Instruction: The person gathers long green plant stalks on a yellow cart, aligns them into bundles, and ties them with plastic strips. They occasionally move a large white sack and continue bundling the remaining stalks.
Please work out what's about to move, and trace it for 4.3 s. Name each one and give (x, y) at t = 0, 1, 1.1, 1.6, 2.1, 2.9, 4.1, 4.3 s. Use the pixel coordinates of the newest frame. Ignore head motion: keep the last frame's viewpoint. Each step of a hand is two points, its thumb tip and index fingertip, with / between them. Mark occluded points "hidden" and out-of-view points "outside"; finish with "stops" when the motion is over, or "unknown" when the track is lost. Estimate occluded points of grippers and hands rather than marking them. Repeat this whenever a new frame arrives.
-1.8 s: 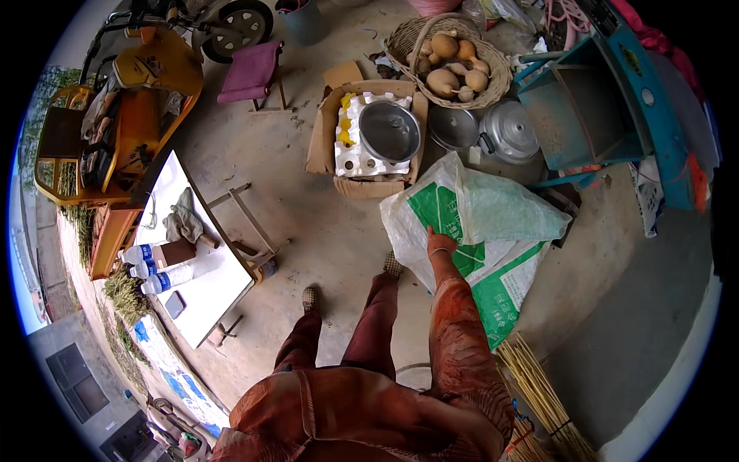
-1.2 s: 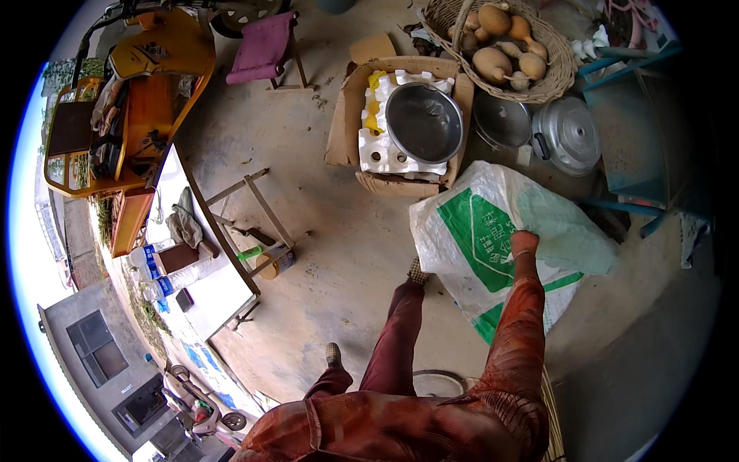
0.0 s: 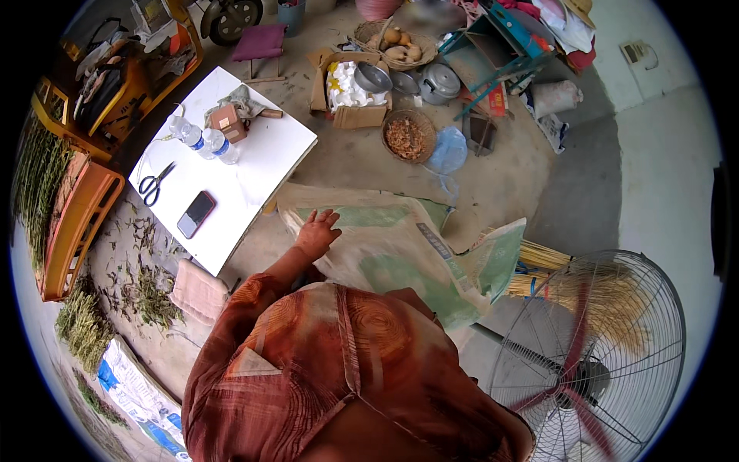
white and green woven sack: (398, 254) (224, 382) (202, 391) (151, 420) (119, 415) (108, 440) (122, 426) (129, 419)
left hand: (325, 251)/(339, 232) (201, 399)/(198, 397) (191, 424)/(187, 422) outside outside unknown
right hand: (382, 313)/(394, 315) (226, 433)/(238, 426) (194, 450)/(201, 443) unknown

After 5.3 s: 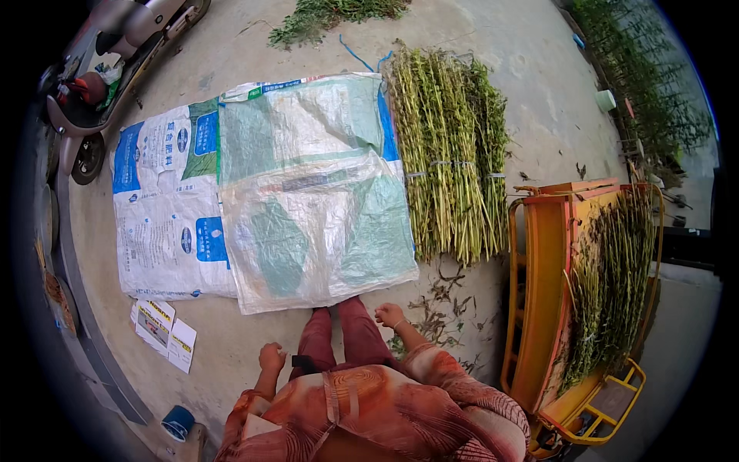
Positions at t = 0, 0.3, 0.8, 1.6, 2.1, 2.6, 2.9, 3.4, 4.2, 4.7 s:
tied bundle of green stalks: (584, 329) (584, 329) (584, 329) (584, 329) (580, 318) (589, 321) (622, 319) (628, 259) (367, 186) (345, 220)
left hand: (286, 351)/(280, 346) (289, 314)/(285, 310) (581, 457)/(581, 444) unknown
right hand: (376, 312)/(375, 311) (426, 365)/(424, 366) (447, 376)/(446, 374) (565, 346)/(556, 341) (581, 339)/(562, 336) (589, 349)/(584, 341) (625, 350)/(624, 339) (642, 289)/(643, 265) (415, 202)/(414, 187) (543, 278)/(544, 279)

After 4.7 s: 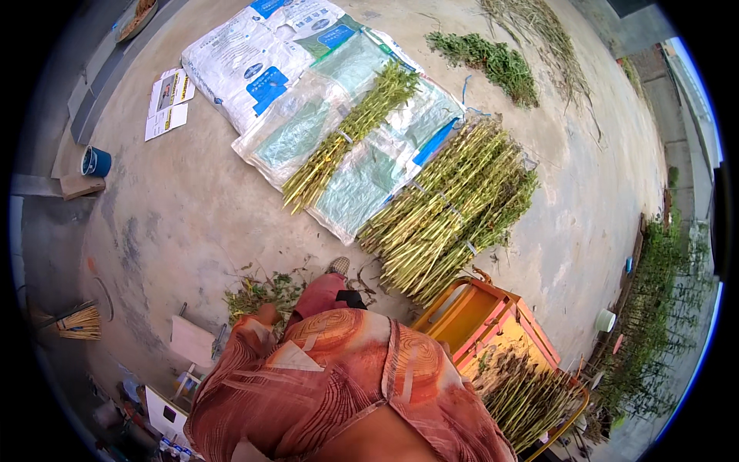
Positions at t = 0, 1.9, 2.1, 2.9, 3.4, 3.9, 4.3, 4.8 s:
left hand: (282, 312)/(273, 307) (500, 355)/(500, 350) (460, 383)/(460, 378) (398, 403)/(398, 398) (396, 421)/(398, 416) outside outside outside
right hand: (422, 337)/(421, 342) outside outside outside outside outside outside outside

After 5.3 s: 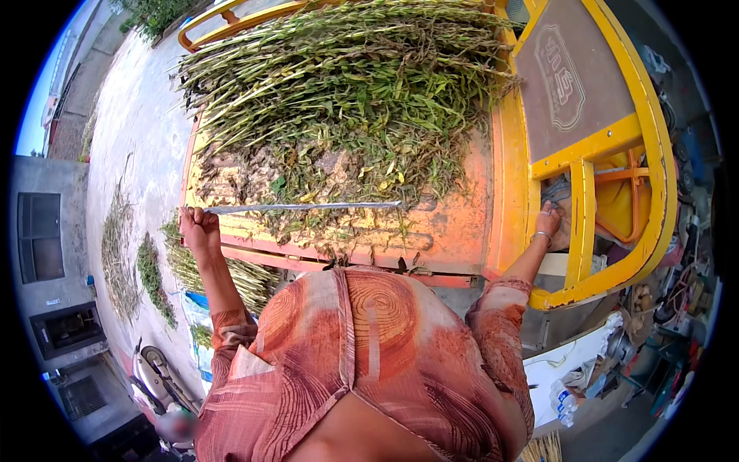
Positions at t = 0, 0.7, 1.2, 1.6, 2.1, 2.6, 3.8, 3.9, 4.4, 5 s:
pale blue plastic strip: (303, 207) (151, 193) (194, 181) (236, 207) (239, 213) (231, 207) stops
clump of loose leaves: hidden hidden hidden hidden hidden (388, 175) (416, 178) (421, 179) (418, 202) (407, 192)
left hand: (180, 212)/(191, 217) (137, 199)/(144, 199) (154, 182)/(161, 184) (236, 249)/(240, 249) (250, 268)/(244, 264) (302, 230)/(306, 224) (385, 200)/(395, 195) (387, 198)/(392, 193) (367, 194)/(369, 178) (394, 193)/(400, 197)
right hand: (547, 197)/(544, 210) (535, 212)/(554, 196) (412, 219)/(428, 207) (297, 180)/(303, 146) (339, 190)/(344, 187) (324, 236)/(324, 222) (437, 161)/(455, 157) (461, 165)/(470, 161) (454, 214)/(477, 218) (391, 208)/(423, 195)

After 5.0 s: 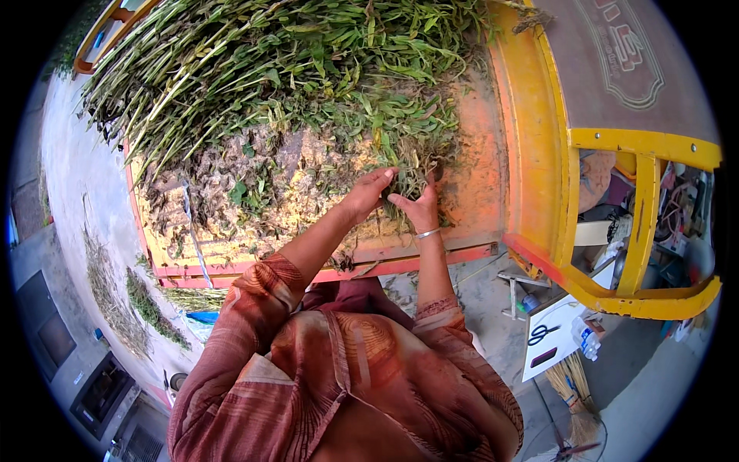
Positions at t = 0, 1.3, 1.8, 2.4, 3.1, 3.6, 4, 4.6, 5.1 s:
pale blue plastic strip: (193, 234) (192, 224) (191, 244) (195, 229) (132, 255) (154, 254) (167, 256) (191, 248) (204, 242)
left hand: (395, 173)/(399, 172) (223, 265)/(214, 264) (222, 283)/(218, 284) (223, 269)/(220, 271) (154, 272)/(156, 275) (167, 264)/(170, 266) (179, 271)/(182, 273) (197, 262)/(200, 264) (209, 256)/(211, 258)
right hand: (392, 191)/(427, 164) (270, 178)/(271, 159) (166, 210)/(152, 191) (191, 182)/(184, 169) (260, 202)/(247, 187) (289, 208)/(272, 190) (281, 195)/(282, 180) (371, 195)/(382, 190) (336, 263)/(331, 252)

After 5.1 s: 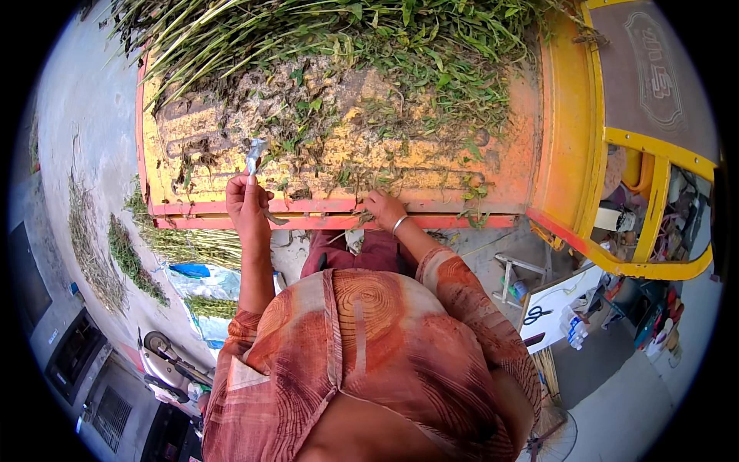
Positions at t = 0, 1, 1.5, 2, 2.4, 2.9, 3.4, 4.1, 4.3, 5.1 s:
pale blue plastic strip: (254, 156) (294, 114) (310, 123) (324, 125) (327, 126) (308, 128) stops
handful of dry leaf scraps: (364, 208) (469, 278) hidden hidden hidden hidden hidden hidden hidden hidden
single pale green stalk: hidden hidden hidden (193, 9) (193, 9) (193, 9) outside (264, 120) (299, 162) (272, 164)
left hand: (250, 176)/(252, 180) (321, 148)/(318, 152) (327, 166)/(326, 172) (332, 198)/(326, 196) (329, 213)/(317, 202) (282, 194)/(272, 191) (266, 150)/(260, 149) (234, 126)/(242, 124) (256, 155)/(263, 156) (257, 152)/(256, 151)
right hand: (371, 211)/(369, 198) (472, 278)/(487, 269) (317, 125)/(313, 131) (319, 59)/(319, 65) (337, 69)/(345, 54) outside outside (333, 131)/(342, 120) (326, 98)/(330, 81) (319, 47)/(322, 40)

